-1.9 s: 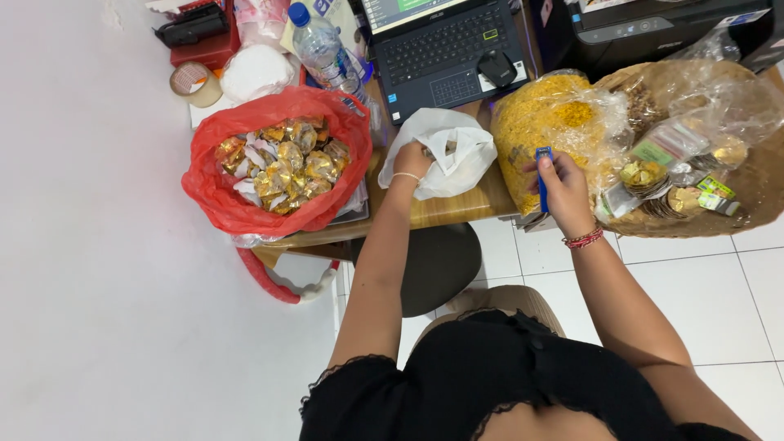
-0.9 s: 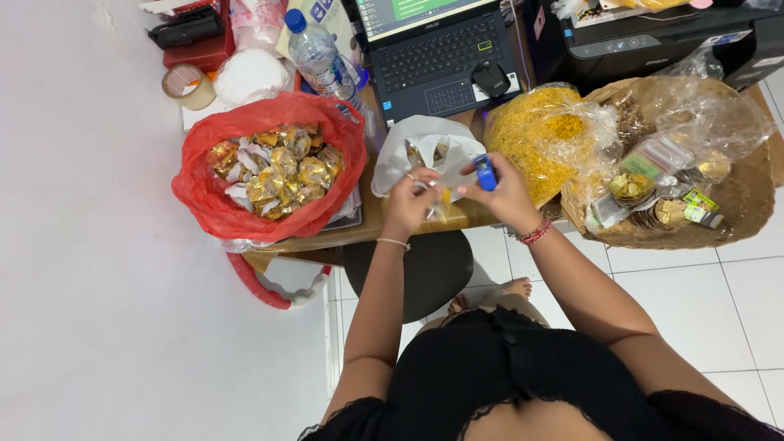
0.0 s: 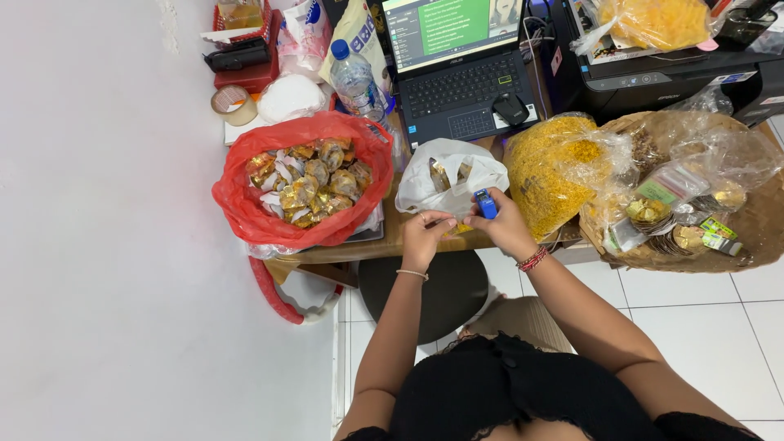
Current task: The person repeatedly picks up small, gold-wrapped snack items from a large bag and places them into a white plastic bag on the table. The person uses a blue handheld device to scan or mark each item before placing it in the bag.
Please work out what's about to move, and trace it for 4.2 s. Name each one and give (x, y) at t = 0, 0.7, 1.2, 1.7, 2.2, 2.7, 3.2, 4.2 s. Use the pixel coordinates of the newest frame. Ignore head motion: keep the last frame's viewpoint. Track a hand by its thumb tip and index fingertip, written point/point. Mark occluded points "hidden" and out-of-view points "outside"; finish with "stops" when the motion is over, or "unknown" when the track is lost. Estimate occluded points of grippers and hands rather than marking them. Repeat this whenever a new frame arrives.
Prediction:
blue stapler: (486, 203) (476, 206) (518, 214) (639, 202) (783, 200) outside (774, 195) (696, 181)
small clear packet with yellow filling: (458, 225) (453, 228) (497, 230) (603, 222) (731, 208) (741, 219) (727, 212) (644, 200)
gold foil cup: (648, 211) (648, 211) (648, 211) (648, 211) (648, 211) (648, 211) (649, 215) (624, 205)
left hand: (456, 222)/(452, 216) (451, 219)/(444, 207) (495, 226)/(490, 204) (561, 200)/(557, 196) (617, 216)/(620, 208) (640, 220)/(633, 204) (647, 216)/(637, 202) (615, 188)/(612, 183)
right hand: (466, 220)/(471, 201) (459, 222)/(460, 203) (499, 228)/(503, 208) (611, 211)/(623, 192) (741, 204)/(761, 189) (748, 212)/(765, 196) (735, 203)/(750, 186) (662, 200)/(672, 176)

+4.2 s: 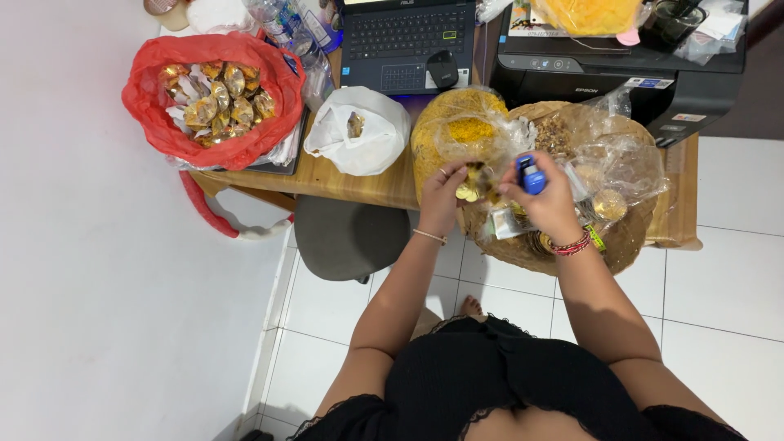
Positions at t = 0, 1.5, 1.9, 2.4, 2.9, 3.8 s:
blue stapler: (530, 175) (433, 143) (421, 145) (393, 158) (389, 158) (411, 144)
small clear packet with yellow filling: (488, 184) (399, 152) (389, 155) (368, 150) (364, 152) (386, 160)
gold foil cup: (470, 185) (394, 145) (384, 149) (365, 149) (361, 152) (386, 165)
left hand: (467, 166)/(473, 161) (405, 147)/(399, 130) (391, 148)/(383, 137) (371, 149)/(362, 139) (369, 152)/(358, 139) (395, 171)/(391, 155)
right hand: (497, 187)/(511, 165) (410, 146)/(424, 133) (397, 151)/(409, 136) (377, 166)/(388, 131) (371, 164)/(383, 155) (391, 160)/(397, 137)

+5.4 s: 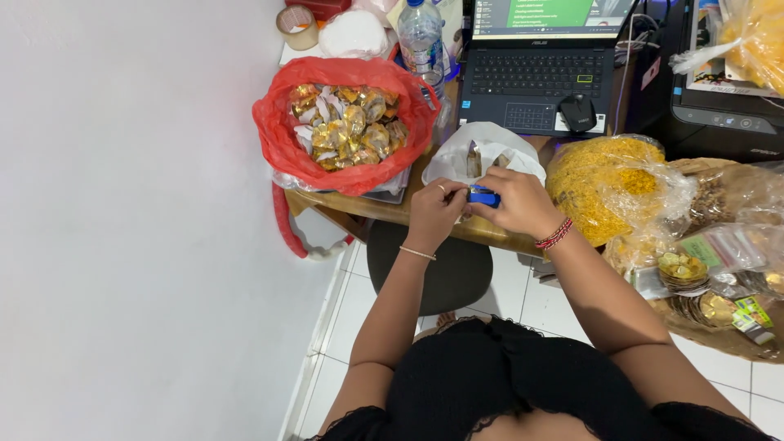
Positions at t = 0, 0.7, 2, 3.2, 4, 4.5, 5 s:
blue stapler: (483, 196) (449, 190) (527, 187) (473, 221) (671, 255) outside outside
gold foil cup: (463, 206) (404, 189) hidden hidden hidden hidden hidden
small clear packet with yellow filling: hidden hidden hidden (456, 214) (636, 268) outside (782, 309)
left hand: (461, 188)/(466, 186) (394, 179)/(391, 174) (463, 161)/(456, 168) (460, 206)/(463, 195) (642, 249)/(643, 242) (671, 275)/(666, 263) (660, 276)/(664, 268)
right hand: (469, 207)/(479, 192) (431, 199)/(443, 186) (520, 166)/(524, 167) (477, 230)/(474, 203) (647, 259)/(667, 234) outside outside

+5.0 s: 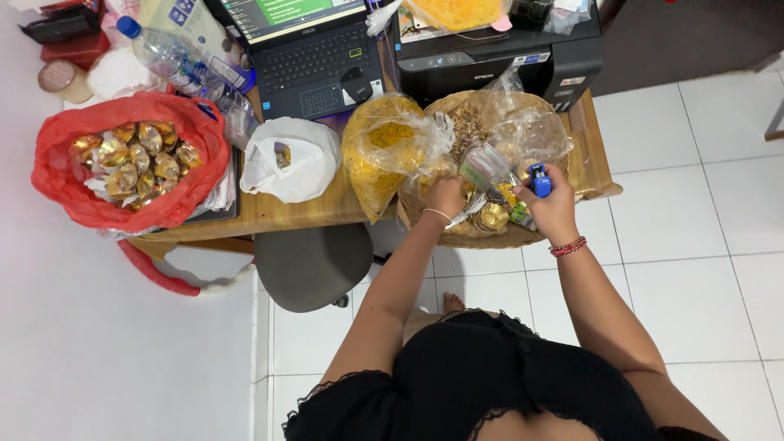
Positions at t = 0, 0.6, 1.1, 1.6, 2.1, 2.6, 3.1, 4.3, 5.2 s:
blue stapler: (539, 180) (528, 180) (520, 178) (446, 163) (346, 162) (315, 164) (339, 160) (233, 189) (220, 216)
small clear packet with yellow filling: (507, 192) (496, 192) (484, 189) (416, 174) (313, 173) (286, 177) (306, 179) (197, 196) (190, 216)
gold foil cup: (466, 190) (462, 193) (460, 182) (404, 169) (302, 174) (273, 179) (293, 181) (184, 200) (173, 219)
left hand: (459, 196)/(463, 188) (462, 200)/(460, 189) (452, 186)/(440, 178) (416, 186)/(404, 157) (327, 171)/(315, 160) (289, 173)/(279, 171) (308, 176)/(302, 166) (201, 200)/(188, 188) (194, 219)/(180, 203)
right hand: (516, 188)/(528, 172) (504, 188)/(514, 172) (492, 186)/(505, 170) (419, 173)/(432, 153) (321, 174)/(334, 154) (289, 177)/(296, 159) (318, 176)/(323, 157) (217, 200)/(227, 165) (206, 234)/(212, 208)

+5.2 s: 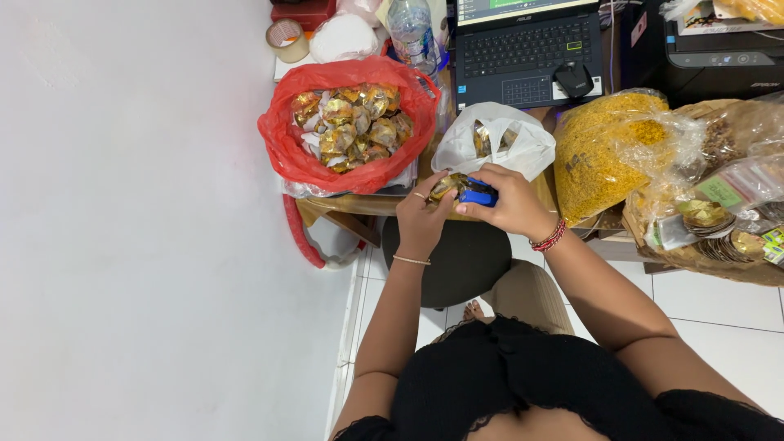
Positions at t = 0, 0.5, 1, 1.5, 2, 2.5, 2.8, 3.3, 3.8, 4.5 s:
blue stapler: (478, 192) (484, 181) (488, 164) (465, 176) (457, 180) (458, 180) (466, 174) (472, 178) (485, 178) (451, 171)
small clear packet with yellow filling: (447, 186) (458, 177) (456, 190) (448, 202) (438, 204) (441, 201) (444, 193) (448, 181) (467, 186) (399, 171)
gold foil cup: (446, 186) (457, 176) (458, 191) (449, 206) (437, 209) (439, 205) (442, 197) (444, 184) (465, 189) (398, 168)
left hand: (453, 190)/(444, 171) (463, 185)/(457, 164) (458, 179)/(459, 170) (451, 194)/(454, 184) (442, 200)/(438, 191) (439, 189)/(438, 181) (444, 187)/(444, 177) (448, 178)/(447, 167) (467, 176)/(470, 168) (390, 165)/(387, 162)
right hand: (459, 208)/(467, 182) (466, 192)/(477, 181) (464, 184)/(472, 154) (451, 189)/(449, 168) (443, 193)/(441, 176) (449, 186)/(448, 170) (451, 182)/(453, 162) (458, 190)/(459, 151) (469, 191)/(479, 173) (433, 183)/(439, 169)

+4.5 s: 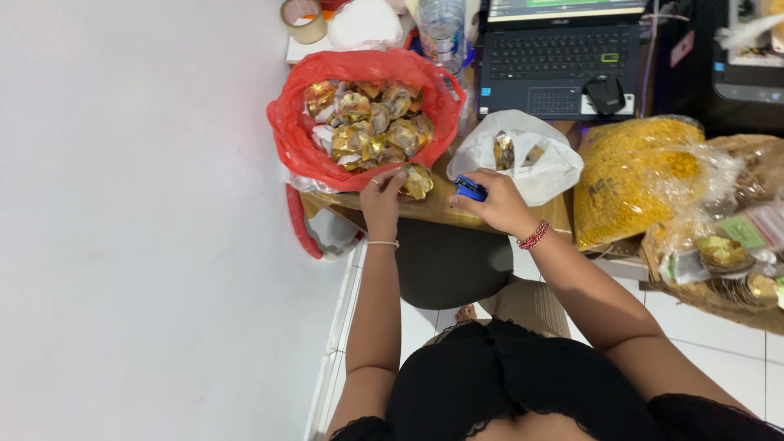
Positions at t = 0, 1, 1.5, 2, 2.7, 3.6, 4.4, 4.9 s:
blue stapler: (470, 189) (463, 174) (498, 180) (544, 191) (557, 189) (576, 167) (561, 182) (585, 199)
gold foil cup: (415, 181) (326, 95) (319, 97) stops
small clear packet with yellow filling: hidden hidden hidden hidden (521, 168) (536, 160) (521, 170) (551, 207)
left hand: (405, 174)/(402, 169) (346, 98)/(337, 103) (461, 141)/(461, 145) (509, 175)/(513, 167) (504, 182)/(508, 162) (524, 152)/(517, 127) (535, 176)/(524, 166) (559, 207)/(554, 196)
right hand: (450, 200)/(457, 184) (441, 149)/(439, 153) (490, 144)/(486, 163) (541, 150)/(534, 169) (556, 150)/(545, 171) (545, 164)/(565, 147) (537, 189)/(552, 167) (565, 210)/(572, 187)

